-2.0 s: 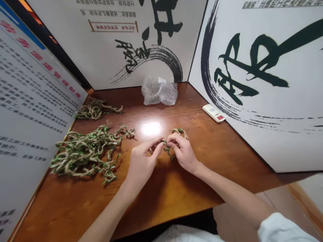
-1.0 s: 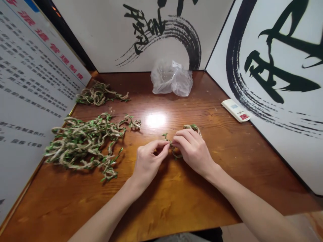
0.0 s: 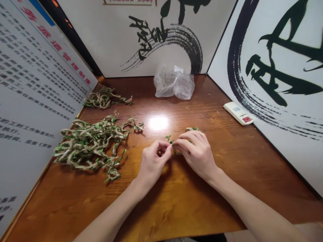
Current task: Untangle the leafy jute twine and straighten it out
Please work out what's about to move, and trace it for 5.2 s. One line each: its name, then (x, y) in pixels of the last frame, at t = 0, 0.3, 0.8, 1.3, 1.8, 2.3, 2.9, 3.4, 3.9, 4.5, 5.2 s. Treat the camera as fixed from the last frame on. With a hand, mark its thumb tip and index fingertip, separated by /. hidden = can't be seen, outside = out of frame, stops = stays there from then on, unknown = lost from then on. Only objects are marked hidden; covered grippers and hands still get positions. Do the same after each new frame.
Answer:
short strand of leafy jute twine: (172, 143) (175, 145) (176, 149) (174, 150) (175, 150) (175, 151) (170, 146) (175, 145) (176, 148) (182, 141) (175, 139)
left hand: (172, 147)/(171, 150) (172, 146)/(171, 148) (171, 149)/(171, 148) (170, 148)/(170, 150) (169, 145)/(169, 147) (170, 145)/(170, 147) (165, 143)/(166, 145) (165, 143)/(166, 145) (169, 145)/(169, 148) (165, 144)/(166, 146) (166, 142)/(164, 146)
right hand: (177, 144)/(175, 144) (181, 143)/(179, 147) (177, 145)/(178, 147) (175, 145)/(175, 146) (179, 142)/(176, 142) (178, 144)/(178, 147) (177, 145)/(176, 147) (181, 140)/(179, 142) (176, 145)/(175, 142) (192, 129)/(187, 135) (179, 143)/(177, 149)

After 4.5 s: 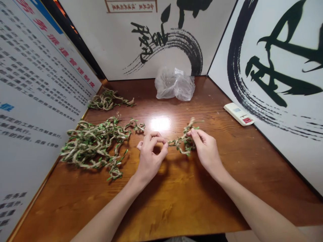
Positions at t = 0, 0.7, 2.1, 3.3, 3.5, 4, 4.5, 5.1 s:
short strand of leafy jute twine: (182, 141) (174, 139) (172, 146) (172, 143) (175, 141) (173, 141) (173, 141) (174, 144)
left hand: (165, 144)/(166, 146) (166, 142)/(164, 146) (169, 149)/(169, 138) (170, 146)/(170, 146) (170, 147)/(171, 148) (171, 148)/(171, 149) (172, 150)/(173, 151) (172, 149)/(170, 152)
right hand: (192, 129)/(187, 136) (178, 143)/(177, 149) (176, 150)/(174, 143) (177, 148)/(176, 151) (175, 149)/(175, 150) (179, 146)/(177, 147) (180, 144)/(179, 148) (177, 146)/(177, 147)

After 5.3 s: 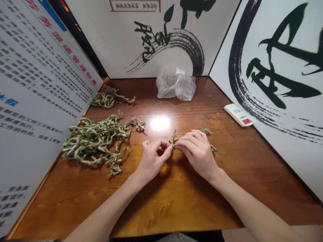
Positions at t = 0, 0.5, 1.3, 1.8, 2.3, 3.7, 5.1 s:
short strand of leafy jute twine: (174, 142) (175, 142) (175, 145) (173, 144) (171, 142) (173, 145) (176, 135)
left hand: (171, 147)/(169, 151) (173, 145)/(173, 152) (171, 145)/(170, 149) (172, 147)/(170, 151) (170, 146)/(169, 150) (168, 145)/(167, 148) (165, 141)/(166, 144)
right hand: (177, 144)/(177, 146) (180, 143)/(178, 147) (179, 143)/(178, 146) (177, 145)/(176, 147) (177, 146)/(177, 147) (177, 149)/(177, 148) (180, 137)/(177, 147)

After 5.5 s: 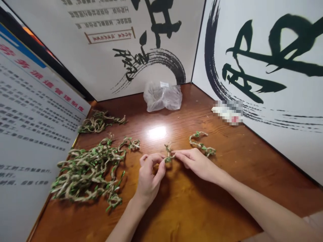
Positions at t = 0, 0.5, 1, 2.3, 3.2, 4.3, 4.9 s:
short strand of leafy jute twine: (169, 156) (170, 151) (168, 162) (176, 165) (174, 164) (170, 159) (173, 161)
left hand: (162, 161)/(163, 163) (156, 156)/(155, 149) (169, 167)/(161, 148) (168, 162)/(174, 157) (169, 162)/(171, 163) (165, 160)/(166, 163) (165, 160)/(166, 163)
right hand: (175, 154)/(176, 165) (185, 145)/(187, 154) (174, 164)/(169, 161) (176, 159)/(176, 162) (174, 161)/(173, 162) (173, 163)/(168, 158) (176, 160)/(175, 158)

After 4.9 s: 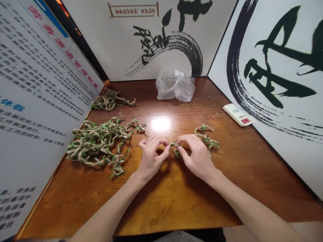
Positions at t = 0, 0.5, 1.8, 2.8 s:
short strand of leafy jute twine: (175, 147) (178, 146) (166, 140) (170, 134)
left hand: (168, 145)/(168, 148) (168, 145)/(168, 148) (162, 136)/(155, 135) (158, 138)/(154, 134)
right hand: (178, 146)/(177, 145) (181, 139)/(181, 143) (176, 146)/(172, 145) (193, 129)/(190, 130)

